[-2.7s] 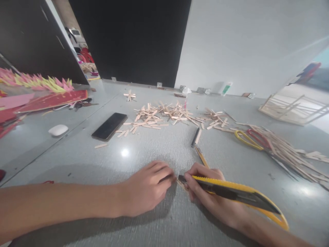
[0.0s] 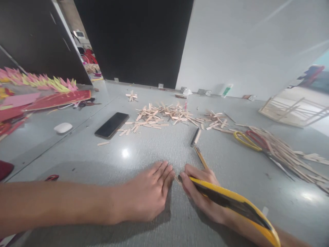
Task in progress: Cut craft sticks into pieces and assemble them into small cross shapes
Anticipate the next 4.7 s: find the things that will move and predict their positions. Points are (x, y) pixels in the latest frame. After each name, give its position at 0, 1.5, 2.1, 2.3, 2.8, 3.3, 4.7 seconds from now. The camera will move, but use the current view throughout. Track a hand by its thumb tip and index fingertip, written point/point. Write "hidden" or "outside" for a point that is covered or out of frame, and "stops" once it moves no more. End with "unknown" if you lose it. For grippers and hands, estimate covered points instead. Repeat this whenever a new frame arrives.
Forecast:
large yellow utility knife: (229, 200) (226, 192) (227, 196) (225, 197) (227, 196) (233, 196) (227, 195)

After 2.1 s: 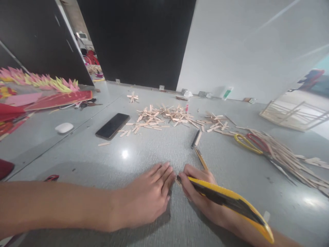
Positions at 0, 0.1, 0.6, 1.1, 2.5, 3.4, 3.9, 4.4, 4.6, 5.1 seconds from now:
large yellow utility knife: (227, 200) (226, 200) (228, 199) (233, 199) (228, 199) (231, 195) (227, 201) (229, 201) (229, 198) (249, 188)
marked wooden craft stick: (178, 182) (177, 182) (178, 183) (179, 182) (178, 182) (179, 183) (177, 181) (177, 182) (178, 182) (173, 201)
left hand: (171, 198)/(175, 176) (171, 197)/(174, 176) (170, 196)/(173, 176) (169, 196)/(174, 176) (171, 199)/(174, 176) (166, 200)/(174, 177) (167, 199)/(174, 176) (169, 200)/(173, 175) (169, 199)/(173, 175) (167, 191)/(173, 185)
right hand: (180, 175)/(191, 189) (180, 176)/(191, 189) (181, 174)/(194, 188) (183, 173)/(194, 190) (180, 177)/(192, 190) (181, 173)/(193, 189) (178, 177)/(189, 189) (180, 179)/(191, 190) (181, 177)/(193, 190) (199, 158)/(194, 157)

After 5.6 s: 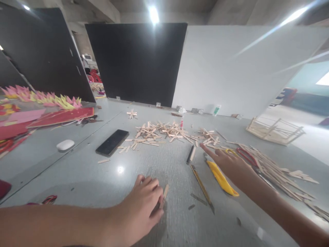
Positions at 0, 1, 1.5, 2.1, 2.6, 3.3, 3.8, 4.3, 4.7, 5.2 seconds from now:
marked wooden craft stick: (164, 195) (166, 188) (169, 181) (162, 207) (164, 206) (167, 201) stops
slim yellow-brown craft knife: (202, 187) (196, 185) (208, 170) (179, 206) (177, 212) (180, 206) (180, 206) (174, 208) (174, 206) (172, 202)
left hand: (161, 208)/(159, 210) (162, 200)/(159, 220) (162, 181)/(164, 207) (154, 205)/(147, 224) (158, 205)/(151, 220) (164, 206)/(156, 218) (162, 206)/(156, 220) (164, 206)/(155, 222) (163, 202)/(155, 222) (162, 203)/(155, 222)
right hand: (227, 159)/(202, 149) (208, 182)/(199, 188) (205, 172)/(203, 173) (197, 206)/(184, 205) (200, 211)/(175, 201) (198, 206)/(190, 213) (200, 208)/(190, 213) (195, 213)/(191, 222) (193, 210)/(189, 218) (191, 205)/(186, 213)

